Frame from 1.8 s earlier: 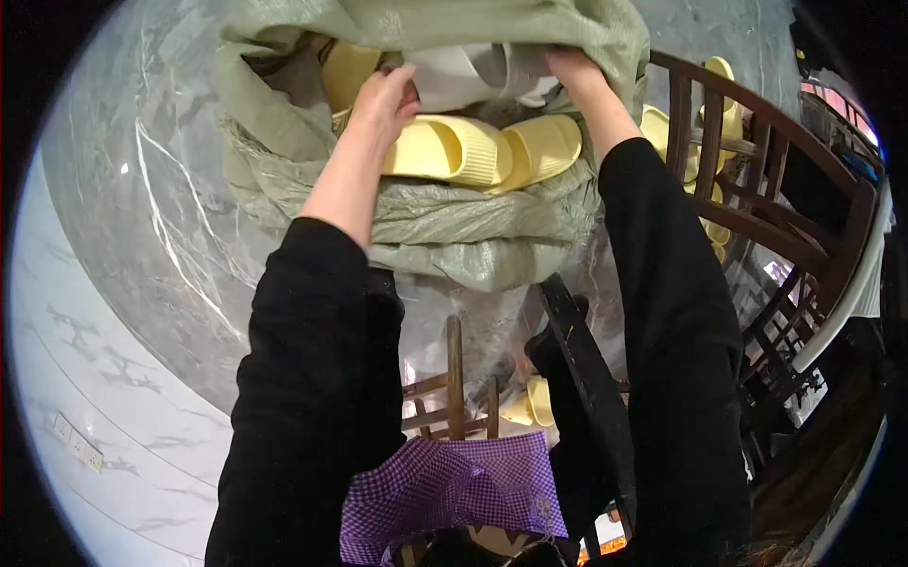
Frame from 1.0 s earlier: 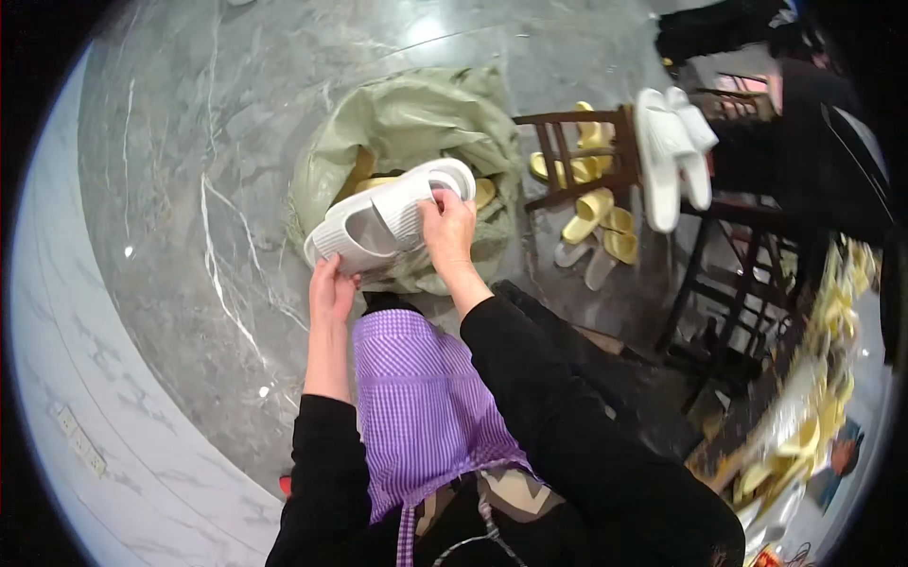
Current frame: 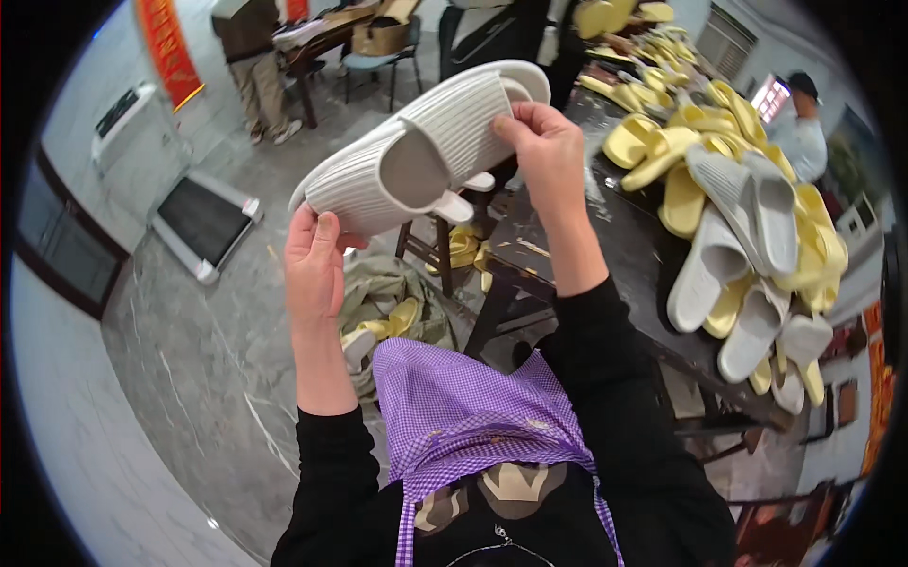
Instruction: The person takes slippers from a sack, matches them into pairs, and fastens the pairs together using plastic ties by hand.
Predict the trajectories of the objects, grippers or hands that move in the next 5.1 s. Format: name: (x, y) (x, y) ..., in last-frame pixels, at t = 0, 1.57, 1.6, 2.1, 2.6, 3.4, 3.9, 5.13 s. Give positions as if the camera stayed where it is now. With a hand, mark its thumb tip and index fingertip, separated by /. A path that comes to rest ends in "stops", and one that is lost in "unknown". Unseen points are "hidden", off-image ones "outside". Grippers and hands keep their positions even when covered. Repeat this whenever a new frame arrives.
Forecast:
light grey ribbed slipper: (372, 181) (516, 241) (514, 238) (482, 191) (488, 191) (585, 263) stops
light grey ribbed slipper: (461, 120) (599, 240) (601, 237) (703, 244) (726, 254) (625, 272) stops
left hand: (324, 216)/(336, 199) (479, 216)/(489, 205) (474, 211)/(484, 200) (432, 226)/(430, 204) (434, 205)/(429, 196) (606, 204)/(590, 199) (580, 182)/(582, 151) (584, 187)/(581, 167)
right hand: (502, 129)/(503, 120) (635, 275)/(635, 266) (644, 275)/(643, 267) (743, 293)/(742, 284) (768, 292)/(766, 286) (619, 178)/(621, 182) (588, 132)/(588, 130) (804, 135)/(799, 131)

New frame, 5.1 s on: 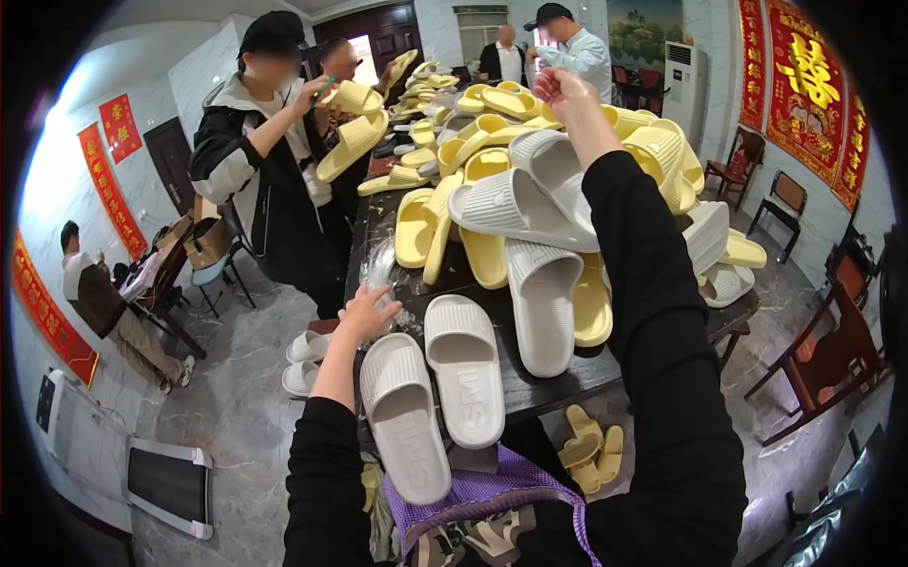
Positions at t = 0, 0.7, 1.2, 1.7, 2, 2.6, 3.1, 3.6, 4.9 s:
light grey ribbed slipper: (464, 370) (464, 370) (464, 370) (464, 370) (464, 370) (466, 358) (477, 378) (478, 369) (475, 411)
thin clear plastic tie: (539, 74) (502, 54) (396, 302) (405, 422) (421, 425) (471, 407) (461, 332) (454, 323) (401, 339)
left hand: (397, 310)/(386, 291) (381, 300)/(369, 277) (349, 260)/(369, 257) (371, 342)/(391, 343) (388, 350)/(409, 353) (471, 368)/(480, 374) (461, 338)/(462, 332) (471, 354)/(474, 348) (404, 394)/(401, 403)
right hand: (551, 68)/(543, 70) (522, 49)/(509, 47) (429, 337)/(430, 342) (494, 480)/(485, 477) (493, 490)/(485, 486) (458, 292)/(451, 290) (452, 306)/(456, 308) (444, 303)/(447, 304) (409, 334)/(407, 332)

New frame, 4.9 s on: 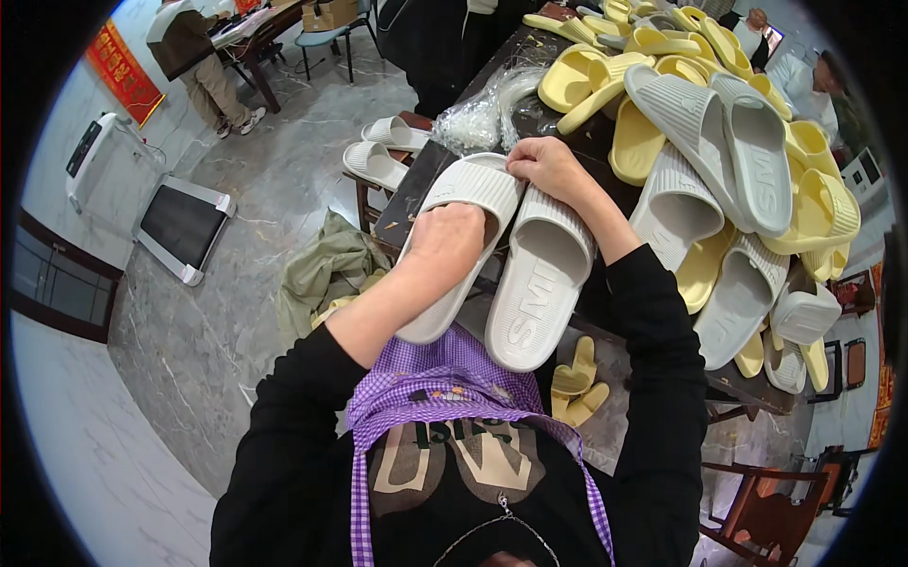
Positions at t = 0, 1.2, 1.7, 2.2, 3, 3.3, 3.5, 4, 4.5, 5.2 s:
light grey ribbed slipper: (457, 241) (452, 230) (450, 241) (460, 246) (449, 221) (442, 225) (442, 208) (438, 218) (460, 223) (475, 232)
thin clear plastic tie: (502, 164) hidden hidden (480, 187) hidden hidden hidden hidden (505, 148) (536, 147)
left hand: (471, 221)/(461, 229) (507, 186)/(499, 184) (463, 212)/(471, 206) (440, 202)/(450, 212) (460, 211)/(456, 216) (474, 195)/(466, 190) (473, 185)/(468, 177) (479, 194)/(483, 179) (488, 148)/(485, 140) (531, 150)/(531, 150)
right hand: (513, 165)/(511, 161) (507, 178)/(500, 176) (500, 187)/(494, 183) (501, 187)/(494, 181) (505, 183)/(503, 181) (505, 184)/(497, 182) (505, 180)/(495, 178) (507, 188)/(503, 187) (529, 150)/(528, 148) (545, 144)/(546, 141)

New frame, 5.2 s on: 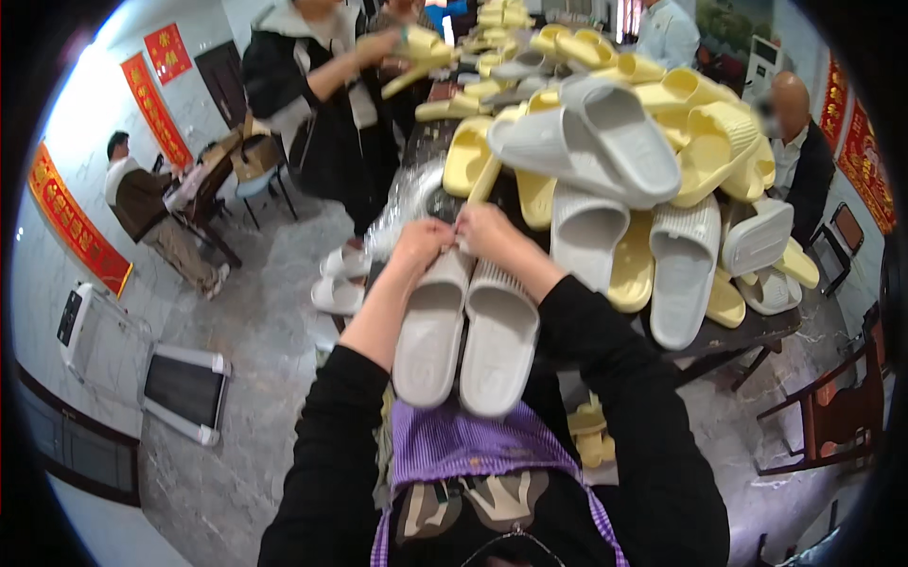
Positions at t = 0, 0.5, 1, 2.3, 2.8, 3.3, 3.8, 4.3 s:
right hand: (461, 228)/(462, 225) (473, 227)/(475, 226) (476, 228)/(478, 224) (479, 231)/(484, 230) (480, 231)/(485, 231) (479, 229)/(483, 229) (479, 230)/(479, 215) (477, 232)/(473, 220)

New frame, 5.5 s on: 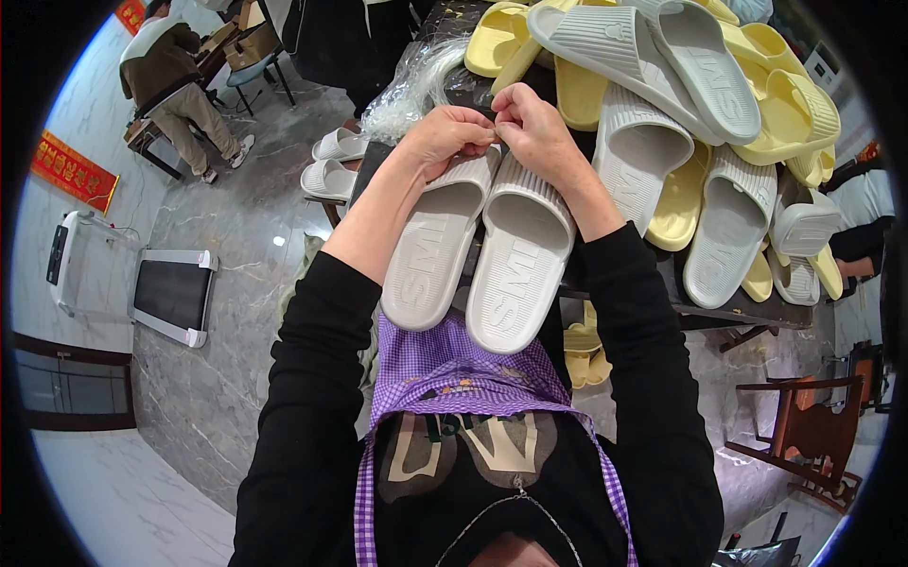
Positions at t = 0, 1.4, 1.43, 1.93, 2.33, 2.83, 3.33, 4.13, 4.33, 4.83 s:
light grey ribbed slipper: hidden hidden hidden (334, 356) (334, 356) (334, 356) (334, 354) (349, 361) (363, 344) (310, 321)
light grey ribbed slipper: hidden hidden hidden hidden hidden hidden hidden (348, 342) (343, 351) (297, 307)
right hand: (504, 120)/(502, 107) (728, 24)/(685, 28) (699, 59)/(659, 65) (355, 203)/(349, 192) (344, 197)/(347, 199) (365, 188)/(373, 186) (375, 187)/(383, 184) (366, 193)/(374, 188) (363, 195)/(371, 188) (355, 208)/(356, 197)

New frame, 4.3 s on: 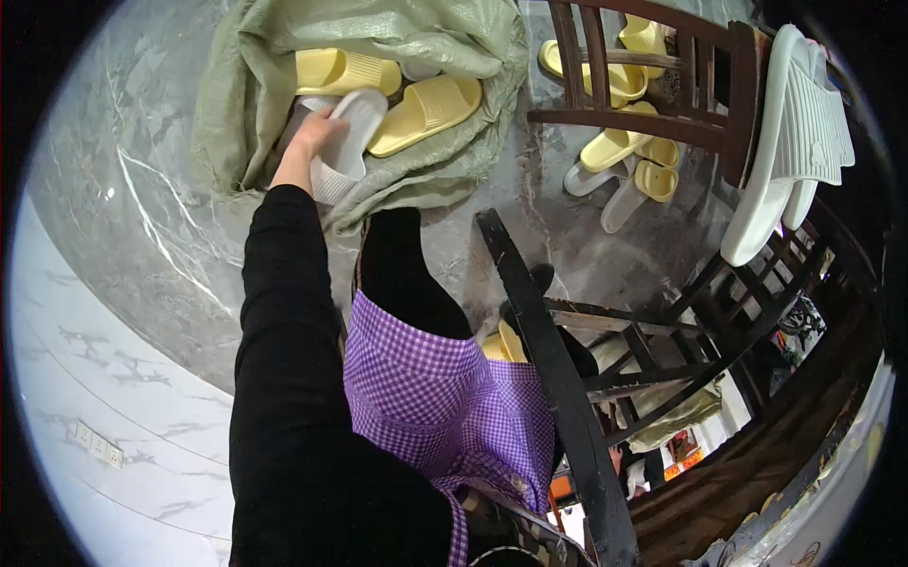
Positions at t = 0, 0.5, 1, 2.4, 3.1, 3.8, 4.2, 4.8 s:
light grey ribbed slipper: (345, 145) (325, 236) hidden outside outside outside outside outside
light grey ribbed slipper: (305, 118) (306, 118) outside outside outside outside stops
left hand: (345, 125)/(344, 117) (299, 242)/(306, 203) outside outside outside outside outside outside
right hand: outside outside outside outside outside (677, 560)/(682, 554) (737, 555)/(742, 545) (820, 488)/(815, 483)

